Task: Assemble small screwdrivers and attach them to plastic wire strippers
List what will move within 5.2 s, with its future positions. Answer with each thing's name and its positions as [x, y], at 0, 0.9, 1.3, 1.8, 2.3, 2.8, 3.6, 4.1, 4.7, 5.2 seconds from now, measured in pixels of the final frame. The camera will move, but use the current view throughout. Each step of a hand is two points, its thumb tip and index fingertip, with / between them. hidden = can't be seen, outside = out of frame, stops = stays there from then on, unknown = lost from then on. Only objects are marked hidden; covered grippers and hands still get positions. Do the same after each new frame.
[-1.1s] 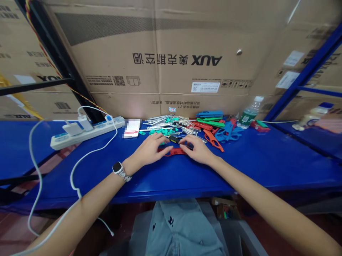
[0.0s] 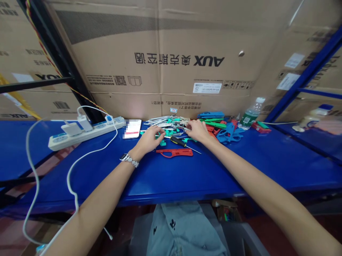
thin silver metal tube: hidden hidden hidden hidden [172, 118] [173, 99] [165, 130] hidden hidden hidden
left hand: [165, 133]/[164, 136] [164, 132]/[164, 133] [161, 132]/[163, 132] [162, 132]/[163, 133] [160, 131]/[161, 133] [161, 132]/[163, 133] [163, 138]/[163, 138] [165, 131]/[168, 132] [162, 127]/[166, 126] [162, 131]/[162, 131]
right hand: [187, 130]/[186, 130] [180, 119]/[183, 120] [182, 121]/[183, 121] [176, 130]/[174, 128] [170, 125]/[170, 125] [172, 111]/[175, 111] [171, 133]/[172, 131] [181, 145]/[180, 143] [189, 129]/[189, 135] [182, 126]/[187, 133]

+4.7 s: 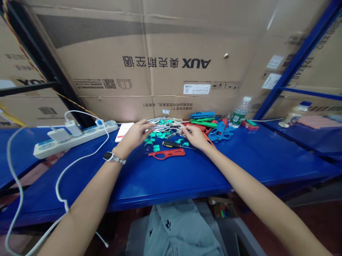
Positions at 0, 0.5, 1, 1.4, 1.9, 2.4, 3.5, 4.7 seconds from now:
thin silver metal tube: hidden hidden [156, 137] [156, 138] [152, 136] [137, 130] [142, 137] [143, 134]
small metal component with white wire: [183, 129] [177, 128] [173, 136] [172, 136] [172, 136] [173, 135] stops
left hand: [154, 130]/[157, 129] [153, 133]/[154, 134] [152, 141]/[152, 144] [159, 142]/[160, 139] [161, 138]/[161, 136] [160, 135]/[163, 135] [165, 137]/[162, 138] [165, 137]/[169, 130]
right hand: [181, 130]/[181, 136] [173, 128]/[178, 135] [174, 135]/[172, 139] [169, 135]/[176, 142] [170, 137]/[176, 142] [172, 134]/[175, 141] stops

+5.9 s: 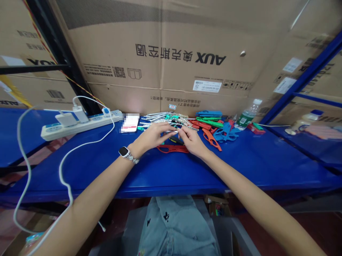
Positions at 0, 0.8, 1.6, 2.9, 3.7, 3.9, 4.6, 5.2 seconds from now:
small metal component with white wire: [177, 131] [177, 132] [177, 132] [178, 134] [179, 136] [179, 139] [178, 140] [175, 140]
left hand: [175, 134]/[177, 132] [172, 130]/[169, 136] [173, 133]/[177, 132] [174, 138]/[180, 136] [169, 136]/[169, 136] [167, 136]/[166, 137] [168, 141]/[164, 143] [165, 146]/[162, 146]
right hand: [177, 129]/[180, 139] [177, 135]/[180, 139] [177, 136]/[180, 139] [174, 139]/[181, 141] [181, 145]/[176, 134] [179, 145]/[176, 137] [175, 145]/[176, 146] [173, 145]/[173, 148]

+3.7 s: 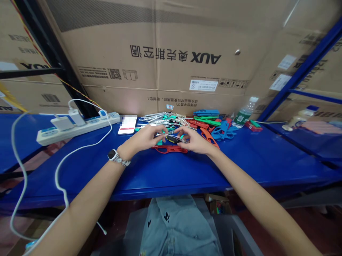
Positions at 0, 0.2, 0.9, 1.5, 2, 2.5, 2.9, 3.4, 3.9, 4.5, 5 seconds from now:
thin silver metal tube: hidden hidden hidden hidden hidden hidden [135, 142] [133, 136] hidden hidden hidden
small metal component with white wire: [176, 137] [177, 139] [176, 140] [173, 140] [173, 141] [173, 141] [175, 139] [176, 140] [176, 141] [173, 144] [172, 148]
left hand: [167, 136]/[167, 136] [165, 137]/[164, 138] [166, 142]/[162, 144] [163, 147]/[161, 147] [166, 150]/[163, 149] [167, 146]/[165, 150] [166, 145]/[166, 147] [164, 137]/[167, 137] [171, 142]/[169, 145] [169, 145]/[162, 150] [171, 146]/[162, 152]
right hand: [179, 145]/[174, 134] [178, 146]/[174, 137] [173, 146]/[174, 146] [171, 145]/[171, 148] [170, 145]/[171, 148] [170, 145]/[170, 144] [169, 141]/[172, 144] [169, 150]/[171, 145] [171, 147]/[176, 149] [176, 144]/[173, 141] [174, 152]/[174, 151]

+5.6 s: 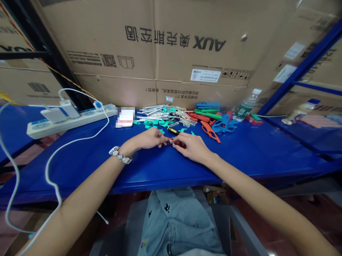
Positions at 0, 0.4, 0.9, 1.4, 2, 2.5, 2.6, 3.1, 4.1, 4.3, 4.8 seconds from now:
left hand: [170, 139]/[163, 146] [170, 137]/[167, 140] [167, 143]/[168, 140] [169, 141]/[171, 137] [169, 141]/[171, 136] [169, 142]/[172, 141] [169, 141]/[171, 142] [170, 142]/[171, 144] [161, 141]/[163, 138] [162, 140]/[164, 141] [154, 141]/[161, 142]
right hand: [175, 146]/[173, 144] [176, 143]/[175, 143] [177, 142]/[175, 143] [177, 143]/[177, 145] [179, 143]/[177, 144] [179, 144]/[177, 145] [179, 144]/[177, 146] [180, 147]/[174, 143] stops

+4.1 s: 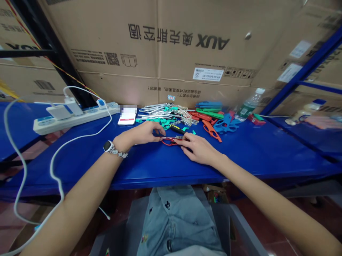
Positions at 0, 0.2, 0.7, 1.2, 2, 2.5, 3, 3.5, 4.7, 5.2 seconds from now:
left hand: [162, 139]/[165, 137] [163, 138]/[165, 140] [155, 139]/[162, 140] [159, 140]/[161, 143] [165, 138]/[163, 143] stops
right hand: [182, 147]/[174, 143] [182, 147]/[174, 143] [182, 147]/[174, 144] [182, 148]/[174, 143] [172, 139]/[170, 139] [178, 136]/[174, 136] [181, 138]/[180, 136] [183, 138]/[181, 138] [180, 139]/[179, 137] [182, 139]/[177, 138]

